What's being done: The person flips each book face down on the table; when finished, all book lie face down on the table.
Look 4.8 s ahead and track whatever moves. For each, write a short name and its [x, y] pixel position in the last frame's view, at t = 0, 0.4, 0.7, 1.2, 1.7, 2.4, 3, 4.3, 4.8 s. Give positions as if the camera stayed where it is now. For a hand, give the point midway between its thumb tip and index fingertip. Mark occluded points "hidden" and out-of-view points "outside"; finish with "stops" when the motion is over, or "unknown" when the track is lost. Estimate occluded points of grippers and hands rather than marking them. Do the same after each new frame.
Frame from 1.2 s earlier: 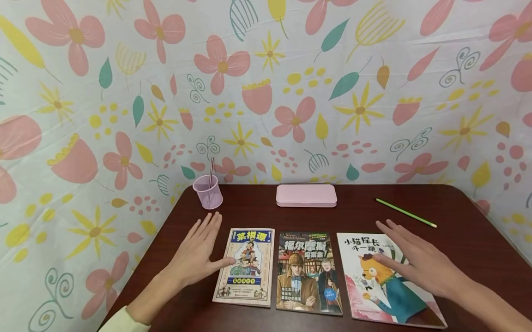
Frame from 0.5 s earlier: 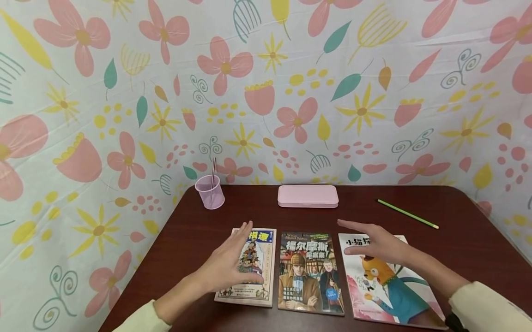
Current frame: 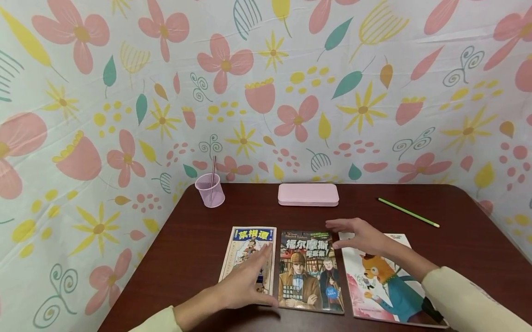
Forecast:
dark Sherlock Holmes book: [309, 270] [309, 270] [309, 270] [309, 269] [310, 266] [308, 260] [303, 244] [305, 244] [302, 259]
left hand: [284, 272] [290, 283] [292, 282] [294, 282] [291, 275] [288, 280] [277, 262] [272, 243] [273, 258]
right hand: [337, 234] [336, 232] [335, 234] [334, 235] [333, 236] [336, 233] [341, 219] [342, 206] [337, 227]

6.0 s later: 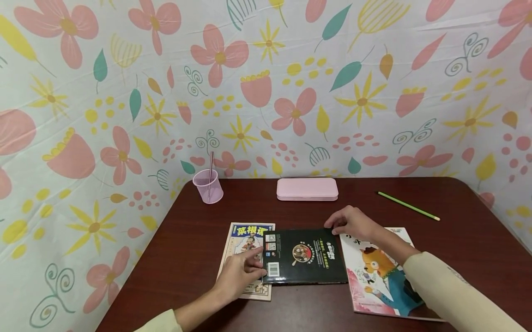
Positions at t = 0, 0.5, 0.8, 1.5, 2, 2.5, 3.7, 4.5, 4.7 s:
left hand: [274, 260] [273, 258] [266, 234] [288, 229] [291, 233] [286, 234] [279, 254] [286, 266] [289, 269]
right hand: [337, 229] [336, 225] [337, 224] [347, 259] [345, 265] [343, 253] [338, 229] [340, 223] [339, 223]

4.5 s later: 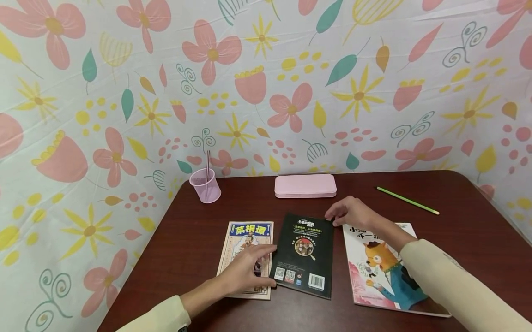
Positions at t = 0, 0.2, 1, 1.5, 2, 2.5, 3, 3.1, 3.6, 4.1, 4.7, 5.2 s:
left hand: [285, 264] [287, 268] [292, 275] [292, 276] [293, 277] [281, 261] [250, 244] [245, 245] [234, 259] [233, 268] [232, 265] [225, 260]
right hand: [338, 220] [338, 220] [336, 220] [336, 221] [336, 221] [328, 221] [303, 220] [298, 220] [280, 223] stops

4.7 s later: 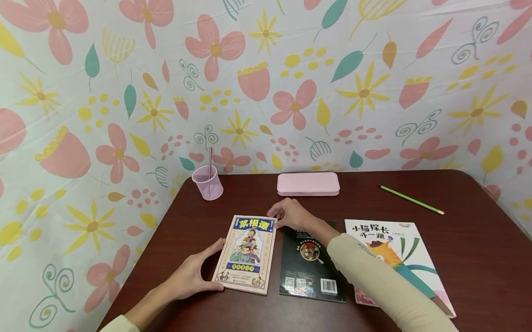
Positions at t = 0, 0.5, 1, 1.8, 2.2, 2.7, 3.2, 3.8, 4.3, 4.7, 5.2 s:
beige book with blue title banner: [247, 253] [245, 250] [243, 246] [241, 238] [239, 227] [236, 214] [236, 213] [247, 223] [248, 229] stops
left hand: [233, 262] [227, 258] [223, 253] [219, 247] [214, 240] [207, 228] [209, 233] [222, 247] [229, 255] [231, 262] [233, 266]
right hand: [280, 221] [280, 221] [281, 220] [282, 218] [282, 209] [280, 197] [279, 194] [280, 204] [278, 202] [276, 203] [275, 209]

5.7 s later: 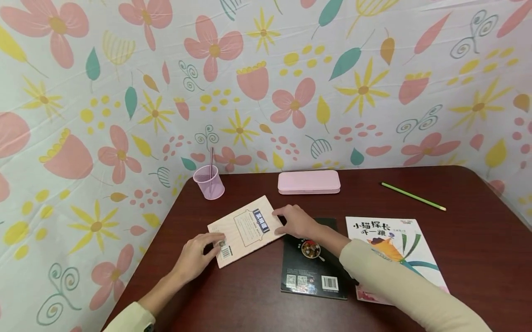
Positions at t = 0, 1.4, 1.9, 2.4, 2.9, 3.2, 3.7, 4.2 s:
beige book with blue title banner: [247, 231] [247, 235] [247, 239] [248, 243] [251, 247] stops
left hand: [231, 243] [227, 245] [227, 252] [229, 261] [232, 270] [234, 272] [235, 273] [230, 243]
right hand: [282, 223] [287, 219] [287, 217] [287, 216] [287, 217] [287, 217] [287, 214] [289, 211]

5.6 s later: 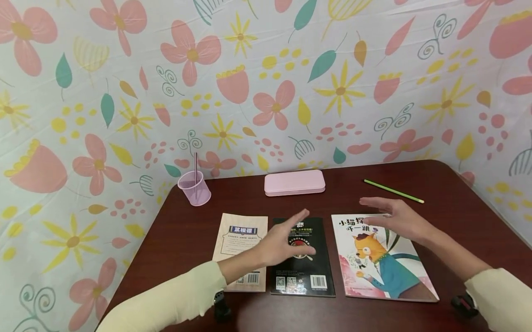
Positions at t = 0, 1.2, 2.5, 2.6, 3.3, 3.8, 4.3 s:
white picture book with orange cat: [379, 255] [379, 255] [373, 251] [373, 251] [374, 245] [374, 244] [369, 230]
left hand: [320, 228] [356, 269] [351, 259] [351, 260] [353, 266] [352, 262] [347, 248]
right hand: [371, 211] [400, 219] [399, 221] [399, 220] [399, 219] [400, 218] [403, 203]

